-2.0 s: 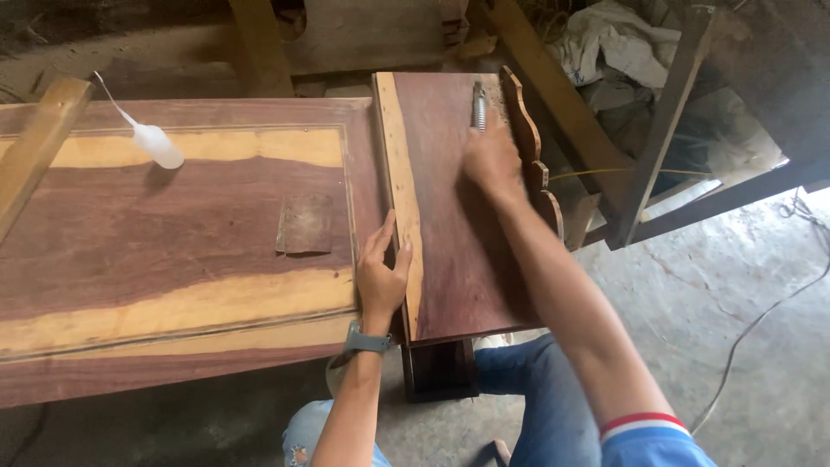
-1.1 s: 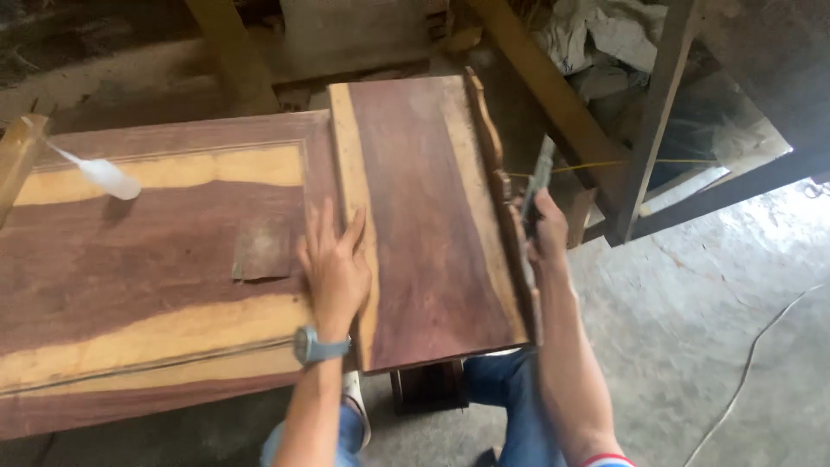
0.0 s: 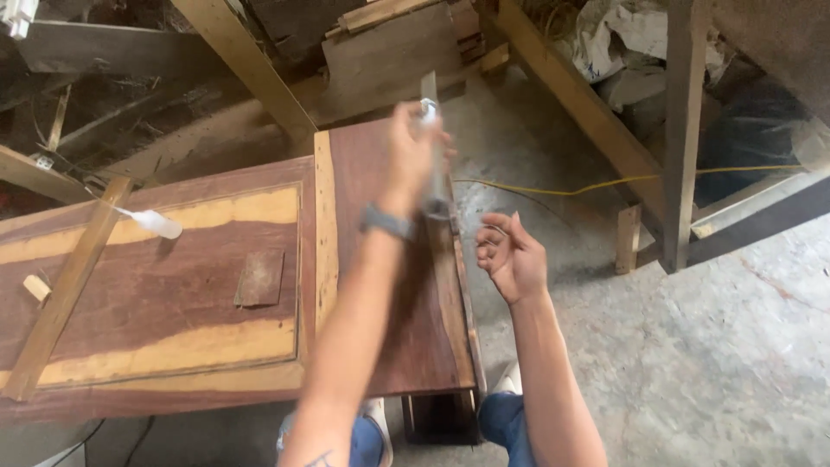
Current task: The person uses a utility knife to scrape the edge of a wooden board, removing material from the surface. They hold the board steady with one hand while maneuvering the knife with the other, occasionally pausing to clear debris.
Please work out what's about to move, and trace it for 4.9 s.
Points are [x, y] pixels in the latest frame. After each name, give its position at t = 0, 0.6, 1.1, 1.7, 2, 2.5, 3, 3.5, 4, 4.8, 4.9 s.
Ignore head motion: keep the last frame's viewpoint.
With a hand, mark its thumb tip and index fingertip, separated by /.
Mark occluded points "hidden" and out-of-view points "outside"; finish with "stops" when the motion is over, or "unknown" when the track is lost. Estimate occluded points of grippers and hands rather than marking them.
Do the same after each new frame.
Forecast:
silver utility knife: [432, 145] [376, 112] [375, 112] [374, 120] [364, 123] [373, 114] [362, 126] [479, 201] [521, 219] [470, 113] [465, 113]
left hand: [438, 120]/[431, 111] [416, 112]/[416, 96] [420, 112]/[417, 99] [416, 120]/[420, 110] [411, 110]/[417, 105] [419, 110]/[421, 102] [412, 127]/[422, 122] [471, 148]/[477, 137] [415, 159]/[419, 145] [361, 168]/[372, 158] [360, 168]/[372, 158]
right hand: [516, 215]/[486, 219] [509, 224]/[493, 222] [511, 225]/[498, 222] [513, 221]/[501, 217] [516, 221]/[504, 216] [516, 222]/[503, 218] [521, 220]/[508, 214] [536, 209]/[499, 208] [527, 222]/[515, 211] [458, 94]/[450, 83] [454, 99]/[437, 69]

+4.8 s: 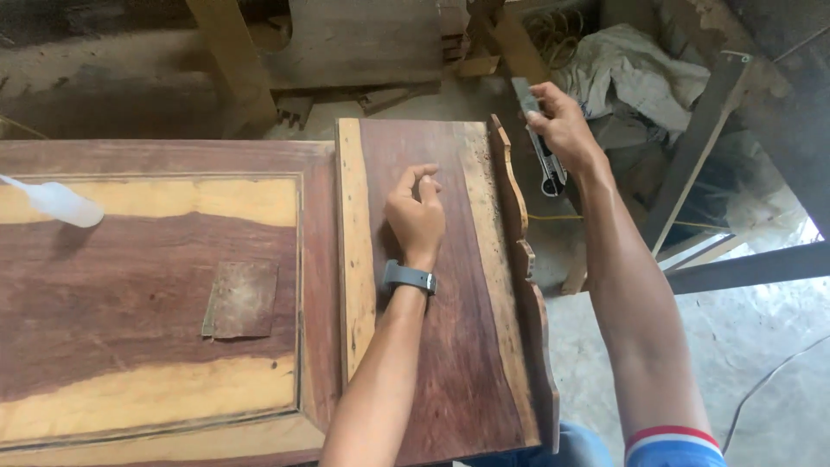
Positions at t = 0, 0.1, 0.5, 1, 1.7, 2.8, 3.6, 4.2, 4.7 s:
silver utility knife: [538, 140] [533, 138] [529, 128] [509, 116] [511, 125] [563, 134] [561, 124] [560, 127] [548, 117]
right hand: [529, 116]/[524, 102] [524, 120]/[513, 83] [509, 115]/[494, 95] [510, 115]/[488, 106] [522, 125]/[490, 111] [530, 133]/[499, 131] [517, 124]/[493, 120] [512, 137]/[488, 134] [505, 114]/[483, 105]

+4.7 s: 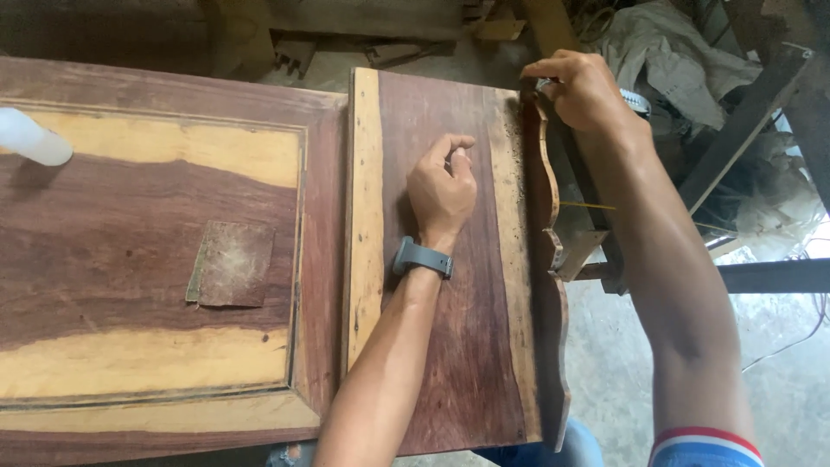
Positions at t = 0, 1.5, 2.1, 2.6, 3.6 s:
silver utility knife: [597, 95] [607, 127] [623, 190] [629, 235] [634, 381]
left hand: [455, 154]/[472, 143] [456, 151]/[472, 141] [459, 153]/[474, 143] [459, 155]/[475, 145] [673, 443]/[652, 384]
right hand: [548, 85]/[525, 72] [568, 126]/[535, 117] [584, 189]/[558, 184] [567, 229]/[543, 231] [641, 345]/[644, 330]

